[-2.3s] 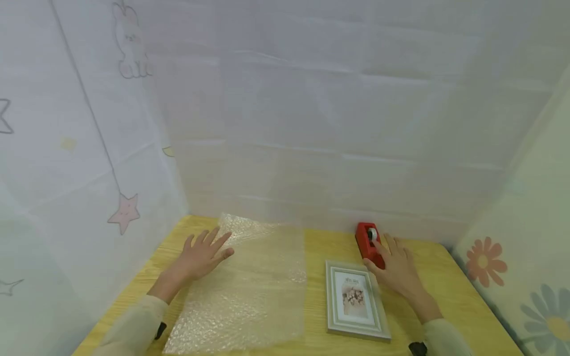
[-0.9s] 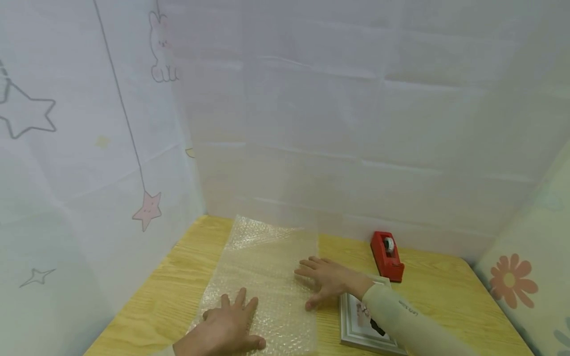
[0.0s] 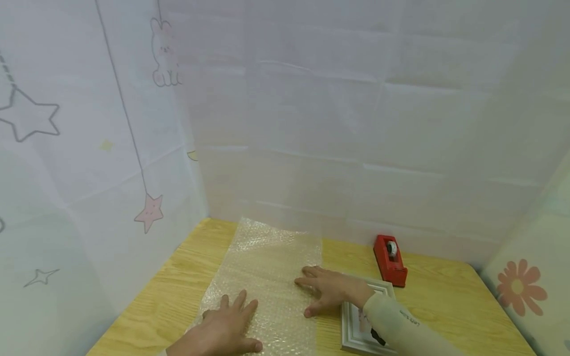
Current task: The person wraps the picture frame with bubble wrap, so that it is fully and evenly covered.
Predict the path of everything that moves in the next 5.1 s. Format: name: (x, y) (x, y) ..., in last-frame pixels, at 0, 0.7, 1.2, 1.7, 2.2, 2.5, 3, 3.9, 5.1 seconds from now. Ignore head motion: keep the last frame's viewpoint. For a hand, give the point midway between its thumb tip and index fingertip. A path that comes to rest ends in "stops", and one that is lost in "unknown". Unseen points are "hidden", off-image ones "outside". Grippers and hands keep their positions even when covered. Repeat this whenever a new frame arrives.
clear bubble wrap sheet: (268, 288) (270, 284) (270, 279) (275, 273) (275, 267) (275, 265) (275, 263) (272, 266) (272, 266)
left hand: (251, 324) (250, 315) (249, 308) (249, 301) (249, 292) (250, 287) (250, 283) (274, 264) (333, 300)
right hand: (293, 296) (295, 293) (295, 292) (297, 291) (299, 285) (298, 282) (298, 279) (321, 268) (384, 303)

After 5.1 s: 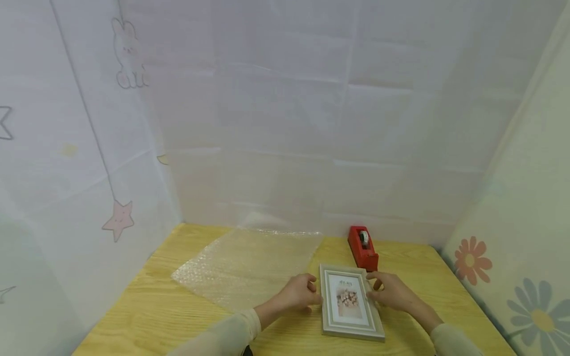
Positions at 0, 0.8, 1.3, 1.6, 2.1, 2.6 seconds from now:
silver picture frame: (349, 301) (349, 301) (349, 300) (349, 300) (344, 290) (328, 267)
left hand: (312, 290) (314, 303) (314, 303) (313, 303) (306, 295) (291, 271)
right hand: (359, 287) (361, 293) (361, 293) (361, 293) (357, 283) (342, 259)

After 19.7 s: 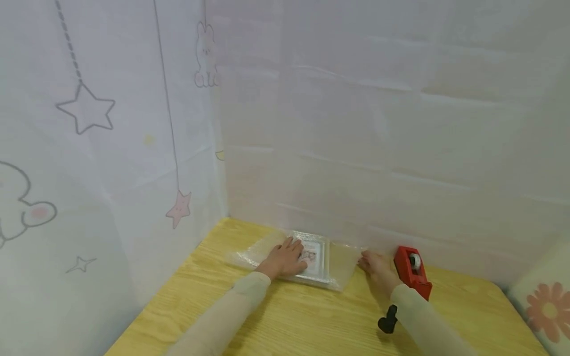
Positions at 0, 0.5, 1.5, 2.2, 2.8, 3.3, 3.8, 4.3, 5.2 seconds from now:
right hand: (354, 254) (338, 251) unknown

